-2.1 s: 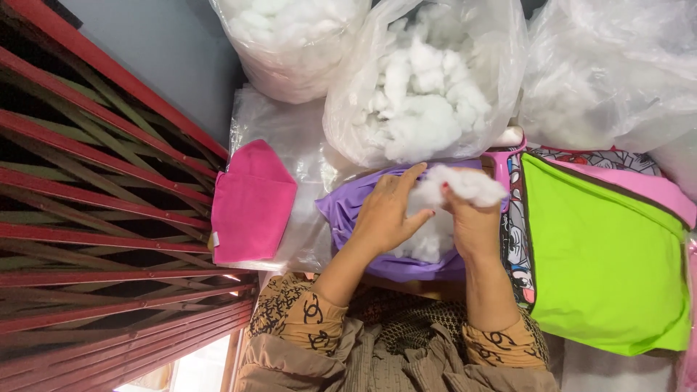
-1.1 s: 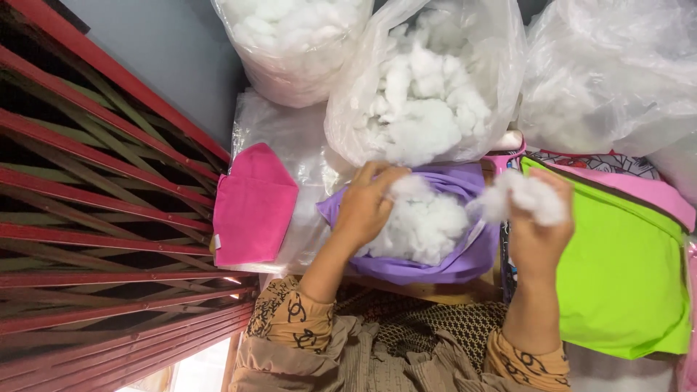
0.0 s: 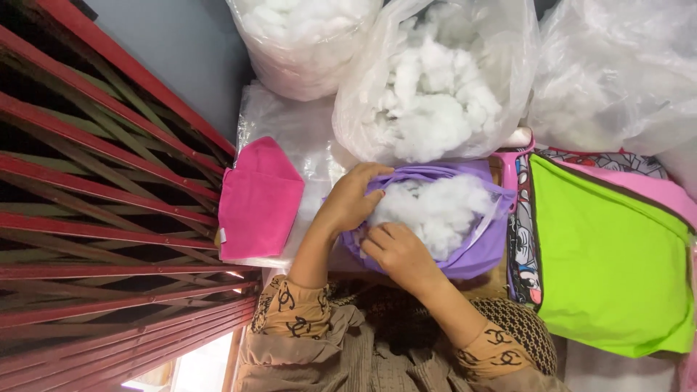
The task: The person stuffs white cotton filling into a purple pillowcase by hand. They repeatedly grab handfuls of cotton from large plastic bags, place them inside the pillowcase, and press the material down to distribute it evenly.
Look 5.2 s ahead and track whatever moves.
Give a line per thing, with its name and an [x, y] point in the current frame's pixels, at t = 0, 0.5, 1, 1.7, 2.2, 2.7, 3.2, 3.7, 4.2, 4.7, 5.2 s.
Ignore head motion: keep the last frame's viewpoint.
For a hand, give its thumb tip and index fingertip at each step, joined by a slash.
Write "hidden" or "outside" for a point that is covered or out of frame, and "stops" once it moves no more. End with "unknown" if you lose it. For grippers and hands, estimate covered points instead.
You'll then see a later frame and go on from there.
handful of white cotton: hidden hidden hidden hidden hidden hidden [468, 20] [419, 182] [407, 176] [409, 179] [425, 192]
left hand: [382, 191]/[394, 170] [414, 225]/[416, 200] [412, 213]/[407, 181] [400, 208]/[398, 181] [412, 161]/[406, 141] [423, 88]/[434, 74] [426, 43]/[440, 24] [424, 168]/[420, 153] [417, 186]/[410, 161] [405, 176]/[398, 156] [424, 204]/[424, 178]
right hand: [364, 245]/[366, 247] [435, 210]/[428, 191] [446, 216]/[432, 183] [416, 212]/[421, 182] [435, 197]/[447, 153] [444, 102]/[457, 77] [491, 26]/[490, 15] [423, 189]/[421, 169] [470, 192]/[474, 182] [442, 200]/[446, 189] [444, 203]/[452, 187]

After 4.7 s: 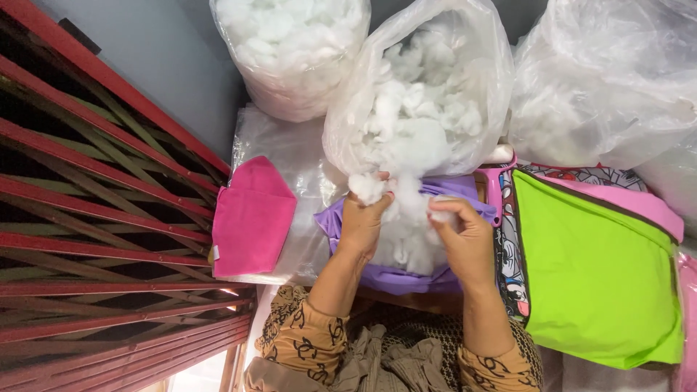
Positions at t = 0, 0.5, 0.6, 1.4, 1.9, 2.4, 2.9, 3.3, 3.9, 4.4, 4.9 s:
handful of white cotton: [396, 196] [412, 208] [417, 209] [404, 218] hidden hidden hidden hidden hidden hidden hidden
left hand: [393, 193]/[386, 174] [412, 219]/[411, 195] [399, 211]/[397, 192] [386, 235]/[386, 190] [375, 226]/[383, 206] [398, 221]/[404, 210] [392, 234]/[399, 202] [385, 242]/[385, 208] [395, 232]/[396, 206] [417, 194]/[413, 163] [407, 116]/[425, 87]
right hand: [429, 216]/[432, 205] [430, 218]/[438, 203] [448, 217]/[458, 205] [415, 222]/[415, 190] [409, 226]/[408, 223] [405, 225]/[407, 208] [406, 230]/[405, 205] [396, 234]/[401, 207] [414, 220]/[418, 200] [435, 202]/[437, 177] [431, 112]/[445, 83]

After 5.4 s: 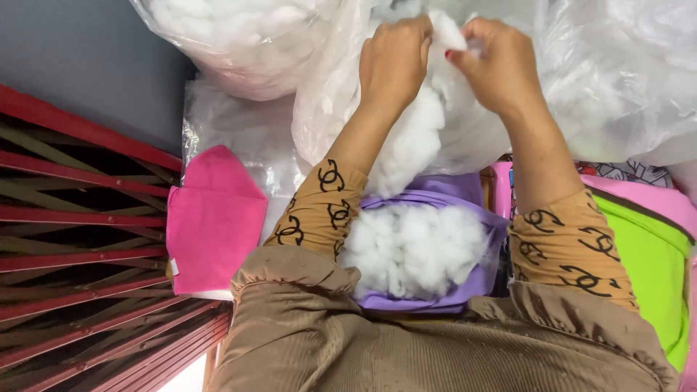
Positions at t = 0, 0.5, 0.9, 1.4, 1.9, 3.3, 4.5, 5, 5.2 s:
handful of white cotton: [444, 33] [455, 59] [397, 219] [448, 228] [415, 223] [384, 222] [413, 229] [411, 233] [406, 226]
left hand: [410, 44]/[420, 50] [466, 79]/[419, 46] [385, 182]/[379, 194] [402, 220]/[389, 203] [395, 202]/[400, 201] [377, 224]/[378, 196] [395, 229]/[386, 204] [368, 210]/[370, 218] [388, 252]/[387, 222]
right hand: [451, 55]/[457, 49] [469, 96]/[466, 79] [404, 236]/[407, 213] [524, 235]/[530, 200] [419, 232]/[431, 207] [402, 247]/[402, 210] [444, 240]/[450, 219] [464, 241]/[467, 228] [412, 245]/[418, 225]

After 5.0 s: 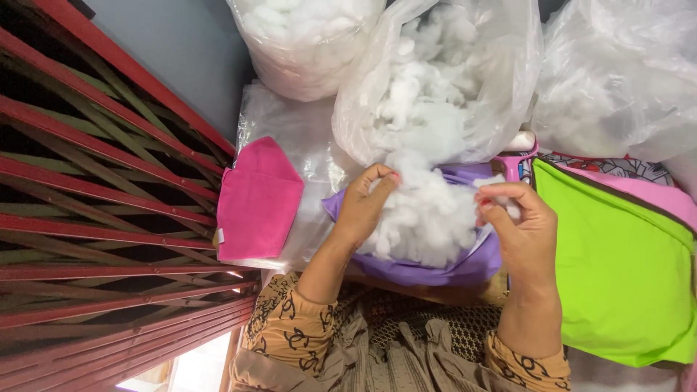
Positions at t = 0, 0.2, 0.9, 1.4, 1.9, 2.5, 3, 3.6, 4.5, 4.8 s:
left hand: [395, 177]/[396, 185] [409, 224]/[409, 198] [401, 204]/[407, 196] [413, 175]/[420, 172] [383, 205]/[390, 187] [407, 245]/[402, 206] [429, 228]/[428, 188] [420, 233]/[422, 205] [411, 228]/[409, 189] [362, 219]/[355, 215]
right hand: [476, 203]/[478, 191] [431, 212]/[437, 196] [409, 227]/[414, 197] [413, 225]/[411, 198] [445, 209]/[446, 190] [420, 237]/[421, 205] [434, 211]/[439, 182] [429, 233]/[435, 193] [438, 233]/[446, 195] [387, 256]/[382, 221]

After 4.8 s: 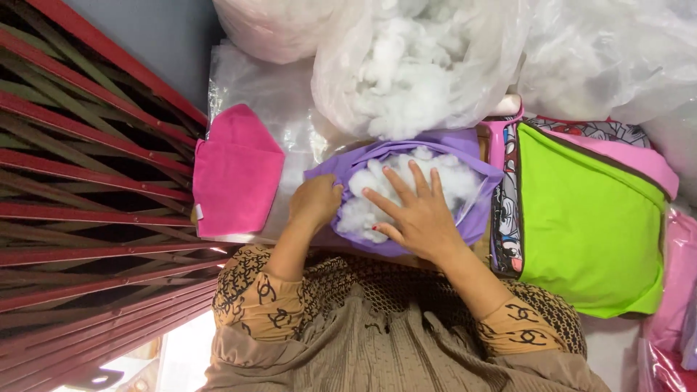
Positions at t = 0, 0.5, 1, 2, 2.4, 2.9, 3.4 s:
purple pillowcase: [407, 194] [405, 197] [405, 197] [427, 175] [425, 188] [466, 219] [424, 183]
left hand: [346, 188]/[339, 185] [406, 196]/[402, 161] [392, 190]/[391, 160] [320, 157]/[318, 145] [284, 172]/[288, 152] [246, 148]/[258, 145] [254, 123]/[253, 116]
right hand: [373, 225]/[367, 189] [414, 187]/[411, 158] [423, 188]/[420, 155] [562, 146]/[562, 137] [580, 155]/[580, 155] outside [660, 109]/[655, 119]

